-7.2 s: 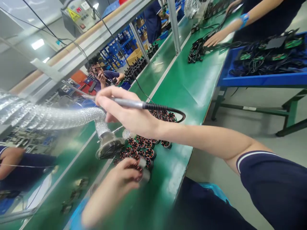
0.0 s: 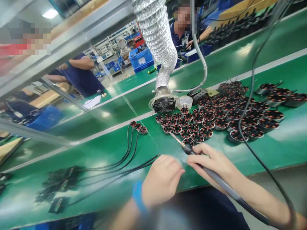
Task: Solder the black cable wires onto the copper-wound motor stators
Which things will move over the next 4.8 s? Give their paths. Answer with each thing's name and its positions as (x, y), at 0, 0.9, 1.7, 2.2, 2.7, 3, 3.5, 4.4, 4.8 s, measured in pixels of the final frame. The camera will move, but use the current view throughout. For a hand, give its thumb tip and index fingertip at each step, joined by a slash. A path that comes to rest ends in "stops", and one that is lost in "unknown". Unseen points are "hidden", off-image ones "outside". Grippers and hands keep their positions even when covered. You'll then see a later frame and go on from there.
gray soldering iron: hidden (164, 131) (159, 136) (164, 146) (161, 143) (162, 142) (165, 140) stops
black cable with control box: (120, 174) (115, 173) (113, 170) stops
thin silver solder wire: hidden hidden (121, 108) (122, 108) (123, 109) (121, 108) (120, 109) (128, 105) (129, 106)
left hand: (181, 169)/(181, 173) (156, 159)/(155, 162) (151, 140)/(153, 146) (151, 138)/(154, 137) (152, 139)/(153, 144) (150, 140)/(150, 143) (150, 143)/(149, 146) (157, 137)/(158, 140) (164, 138)/(159, 143)

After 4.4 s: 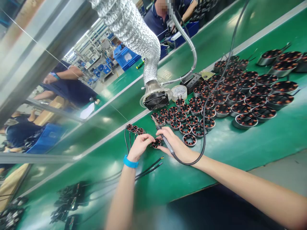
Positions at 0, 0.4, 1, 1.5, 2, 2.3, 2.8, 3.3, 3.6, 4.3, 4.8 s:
gray soldering iron: (165, 139) (165, 139) (165, 138) (164, 139) (157, 140) (154, 141) (151, 147) (157, 146) (158, 148) (170, 149) (171, 151)
copper-wound motor stator: (156, 143) (157, 144) (156, 142) (156, 142) (152, 144) stops
thin silver solder wire: (117, 111) (117, 112) (118, 110) (111, 118) (111, 110) (110, 109) (109, 113) (109, 115) stops
left hand: (155, 138)/(156, 142) (162, 139)/(158, 144) (151, 140)/(153, 142) (158, 158)/(159, 159) (145, 145)/(147, 145) (144, 146)/(146, 146) (144, 147)/(144, 148) (148, 152)/(150, 154) (148, 149)/(148, 152) stops
right hand: (160, 146)/(156, 136) (160, 146)/(156, 135) (160, 146)/(156, 136) (158, 144)/(154, 135) (149, 145)/(147, 138) (145, 144)/(144, 138) (142, 149)/(139, 145) (150, 148)/(146, 144) (153, 147)/(146, 144) (157, 145)/(155, 149) (160, 148)/(155, 152)

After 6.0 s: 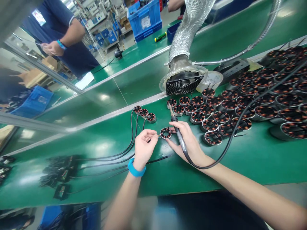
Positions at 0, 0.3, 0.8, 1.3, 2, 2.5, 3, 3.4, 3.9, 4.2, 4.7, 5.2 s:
gray soldering iron: (179, 135) (172, 137) (175, 138) (176, 141) (213, 148) (210, 146) (212, 145) (185, 136) (175, 136) (176, 136) (174, 137) (171, 140)
copper-wound motor stator: (166, 134) (162, 135) (164, 137) (162, 137) (163, 136) (163, 136) (163, 136) (163, 136) (161, 136) (162, 137) (162, 137) (161, 140)
black cable with control box: (120, 162) (121, 163) (121, 164) (122, 163) (125, 161) (127, 161) (128, 160) (126, 160) (121, 163) stops
thin silver solder wire: (120, 91) (127, 90) (127, 90) (125, 90) (126, 90) (126, 90) (126, 91) (126, 90) (125, 89) (131, 86) (136, 78) (135, 80)
left hand: (159, 135)/(158, 136) (162, 135)/(160, 136) (162, 136)/(162, 136) (162, 135)/(163, 137) (162, 134)/(163, 137) (162, 134)/(163, 137) (161, 134)/(162, 137) (161, 134)/(163, 137) (159, 136)/(161, 137) (161, 137)/(162, 137) (160, 138)/(163, 139) (159, 137)/(161, 141)
right hand: (169, 138)/(169, 123) (164, 140)/(163, 125) (167, 134)/(162, 129) (169, 138)/(163, 132) (191, 139)/(186, 143) (190, 138)/(185, 141) (191, 137)/(185, 138) (174, 131)/(170, 126) (167, 134)/(162, 127) (168, 135)/(163, 127) (168, 136)/(162, 128) (166, 139)/(158, 133)

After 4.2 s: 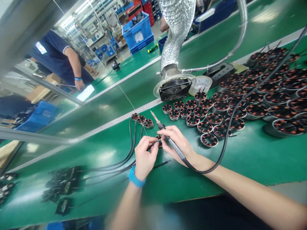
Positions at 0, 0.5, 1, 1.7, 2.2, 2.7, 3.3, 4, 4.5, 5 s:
gray soldering iron: (171, 141) (169, 142) (166, 145) (195, 142) (192, 143) (187, 146) (166, 139) (175, 137) (197, 143) (198, 142)
thin silver solder wire: (126, 96) (130, 88) (129, 91) (124, 99) (124, 98) (124, 97) (123, 96) (128, 97) stops
right hand: (164, 140)/(157, 133) (164, 141)/(157, 133) (163, 144)/(153, 138) (177, 135)/(174, 137) (176, 138)/(173, 141) (171, 138)/(166, 136) (161, 148)/(158, 131) (164, 144)/(164, 129) (180, 136)/(176, 140) (180, 133)/(176, 135)

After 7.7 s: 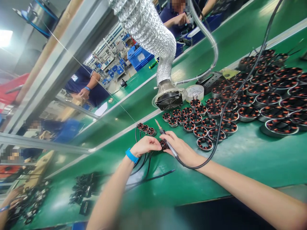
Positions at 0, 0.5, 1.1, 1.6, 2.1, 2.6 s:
black cable with control box: (132, 176) (135, 176) (138, 179) (121, 179) (119, 178) (120, 177)
left hand: (164, 148)/(160, 148) (162, 146)/(160, 147) (162, 148)/(159, 149) (157, 149)/(156, 154) (159, 144)/(158, 150) (158, 138)/(158, 146)

